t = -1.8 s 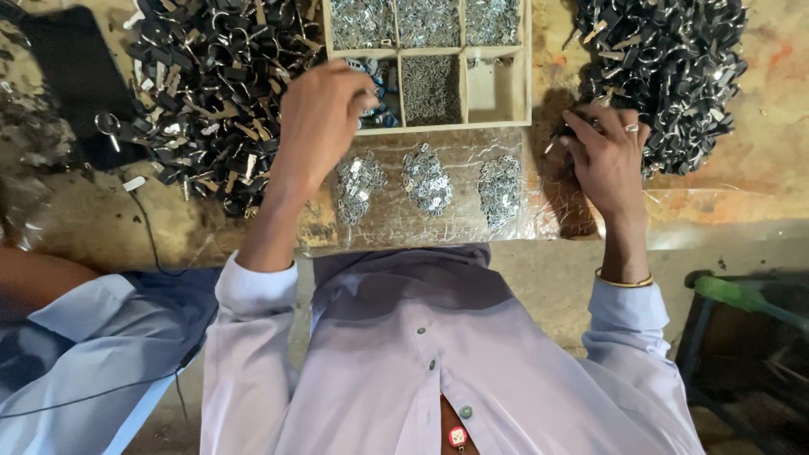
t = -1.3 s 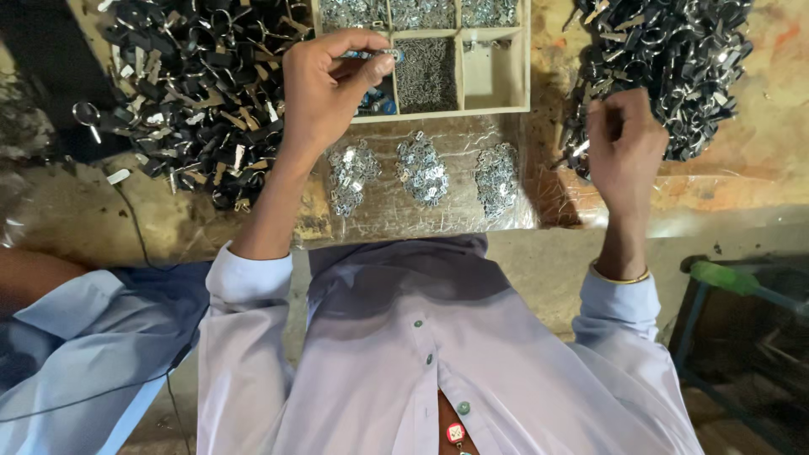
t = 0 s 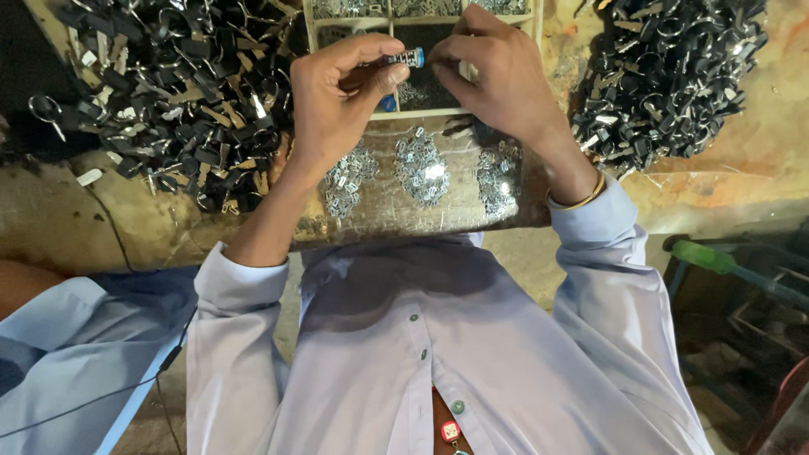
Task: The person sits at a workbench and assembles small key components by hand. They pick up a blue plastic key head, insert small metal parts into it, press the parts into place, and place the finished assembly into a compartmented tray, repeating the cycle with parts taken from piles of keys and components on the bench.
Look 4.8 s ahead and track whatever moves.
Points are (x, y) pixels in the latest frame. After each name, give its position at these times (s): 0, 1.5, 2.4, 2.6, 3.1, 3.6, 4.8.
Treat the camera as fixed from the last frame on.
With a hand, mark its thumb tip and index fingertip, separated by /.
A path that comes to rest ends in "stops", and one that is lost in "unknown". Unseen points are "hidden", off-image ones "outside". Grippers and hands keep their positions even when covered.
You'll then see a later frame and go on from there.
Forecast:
right hand: (440, 71)/(441, 62) (425, 53)/(417, 44) (420, 59)/(417, 46) (426, 51)/(422, 38) (415, 64)/(406, 55) (436, 62)/(440, 50) (429, 44)/(429, 32)

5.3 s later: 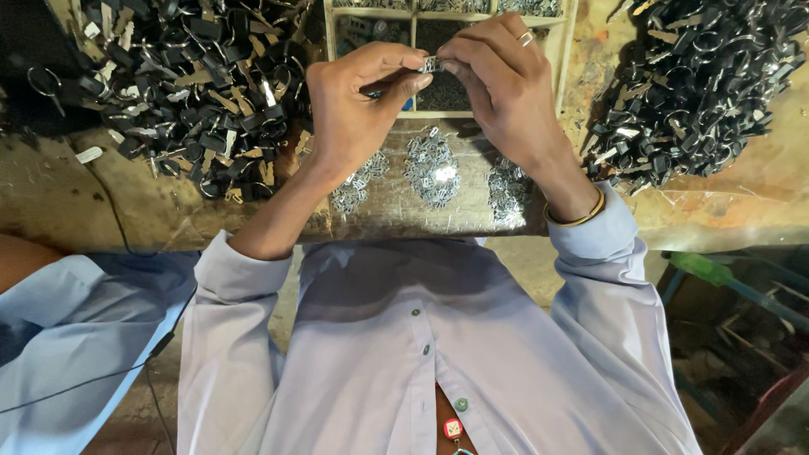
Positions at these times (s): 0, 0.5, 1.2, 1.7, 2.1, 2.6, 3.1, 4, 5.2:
blue-capped metal lock cylinder: (430, 64) (422, 65) (428, 68) (433, 65) (430, 85) (416, 238) (407, 255) (411, 252) (403, 249)
black-headed keys on a ring: (474, 133) (474, 133) (474, 133) (474, 133) (488, 151) stops
left hand: (424, 77)/(421, 57) (423, 74)/(418, 59) (425, 78)/(420, 64) (422, 79)/(417, 65) (422, 95)/(411, 84) (407, 249)/(400, 238) (402, 263)/(399, 249) (407, 262)/(401, 250) (399, 260)/(392, 247)
right hand: (450, 63)/(452, 52) (450, 70)/(438, 53) (443, 64)/(440, 53) (500, 61)/(494, 46) (502, 152)/(506, 143) (471, 218)/(485, 201) (440, 265)/(455, 231) (426, 259)/(431, 253) (469, 269)/(460, 255)

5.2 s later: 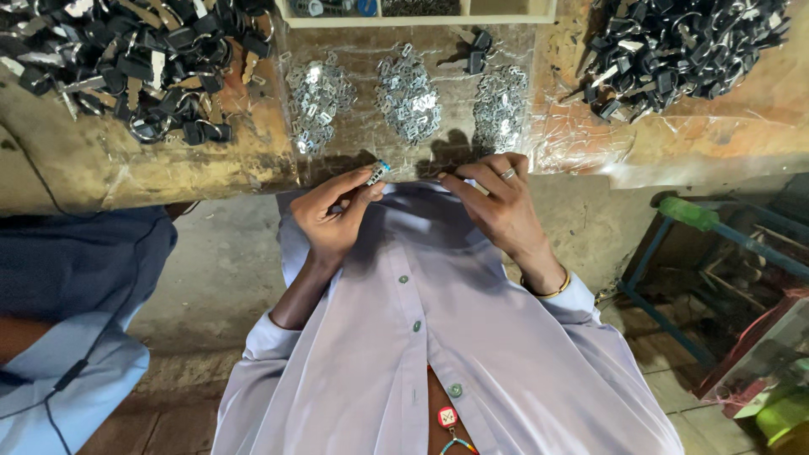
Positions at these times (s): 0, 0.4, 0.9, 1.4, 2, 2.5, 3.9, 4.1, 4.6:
blue-capped metal lock cylinder: (378, 173) (376, 173) (377, 174) (382, 182) (375, 178) (380, 183) (369, 177) (360, 177) (310, 186)
left hand: (374, 187)/(366, 172) (374, 186)/(364, 171) (374, 186)/(364, 172) (375, 194)/(368, 182) (370, 190)/(361, 178) (371, 193)/(367, 181) (364, 189)/(355, 178) (355, 192)/(346, 180) (313, 197)/(297, 188)
right hand: (456, 195)/(444, 177) (450, 194)/(449, 178) (398, 180)/(395, 169) (404, 188)/(412, 164) (398, 189)/(398, 183) (407, 183)/(409, 168) (379, 187)/(385, 180) (372, 191)/(370, 177) (351, 191)/(356, 150)

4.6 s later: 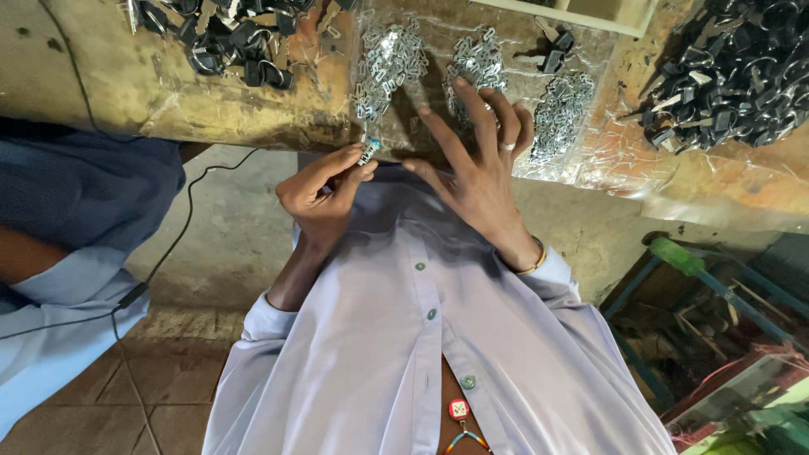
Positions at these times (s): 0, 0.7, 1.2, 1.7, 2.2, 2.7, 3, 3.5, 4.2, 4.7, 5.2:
blue-capped metal lock cylinder: (368, 152) (398, 157) (414, 156) (414, 156) (394, 154) (405, 155) (428, 180) (439, 182) (453, 180) hidden hidden
black-headed keys on a ring: (552, 49) (552, 49) (552, 49) (552, 49) (552, 49) (552, 49) (552, 49) (576, 80) hidden hidden hidden
left hand: (368, 164)/(356, 150) (391, 168)/(385, 153) (411, 169)/(402, 153) (403, 168)/(401, 157) (387, 166)/(381, 151) (397, 166)/(391, 154) (418, 191)/(420, 182) (438, 186)/(438, 166) (444, 182)/(448, 167) (445, 197)/(431, 169) (441, 153)/(430, 128)
right hand: (406, 165)/(424, 123) (440, 175)/(440, 166) (431, 168)/(435, 161) (416, 173)/(425, 159) (433, 174)/(432, 165) (411, 173)/(424, 161) (421, 199)/(432, 176) (586, 97)/(614, 84) (468, 180)/(474, 163) unknown

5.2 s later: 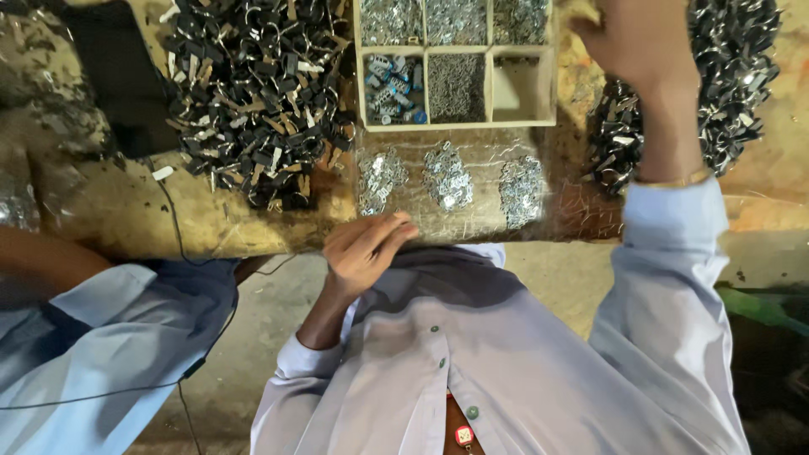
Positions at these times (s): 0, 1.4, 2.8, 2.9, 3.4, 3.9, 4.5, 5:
blue-capped metal lock cylinder: hidden (386, 112) (444, 52) (447, 55) (445, 57) (443, 60) (436, 67) (440, 59)
black-headed keys on a ring: hidden (583, 152) (493, 120) stops
left hand: (412, 228)/(397, 213) (380, 115)/(390, 110) (438, 66)/(438, 39) (439, 69)/(439, 45) (441, 74)/(437, 49) (439, 76)/(436, 53) (439, 75)/(435, 56) (430, 73)/(431, 53)
right hand: (575, 27)/(580, 7) (560, 139)/(580, 150) (465, 48)/(472, 38) (464, 50)/(468, 36) (462, 53)/(464, 40) (458, 55)/(464, 43) (447, 65)/(445, 53) (465, 56)/(471, 51)

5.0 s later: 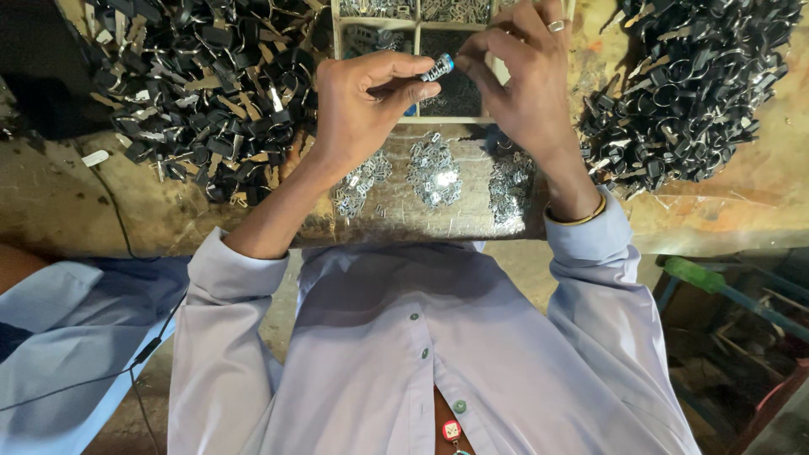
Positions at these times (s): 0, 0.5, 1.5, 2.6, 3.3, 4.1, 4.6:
right hand: (465, 61)/(473, 58) (450, 67)/(454, 62) (468, 47)/(486, 50) (444, 75)/(438, 61) (456, 71)/(453, 61) (475, 52)/(483, 52) (458, 65)/(458, 55)

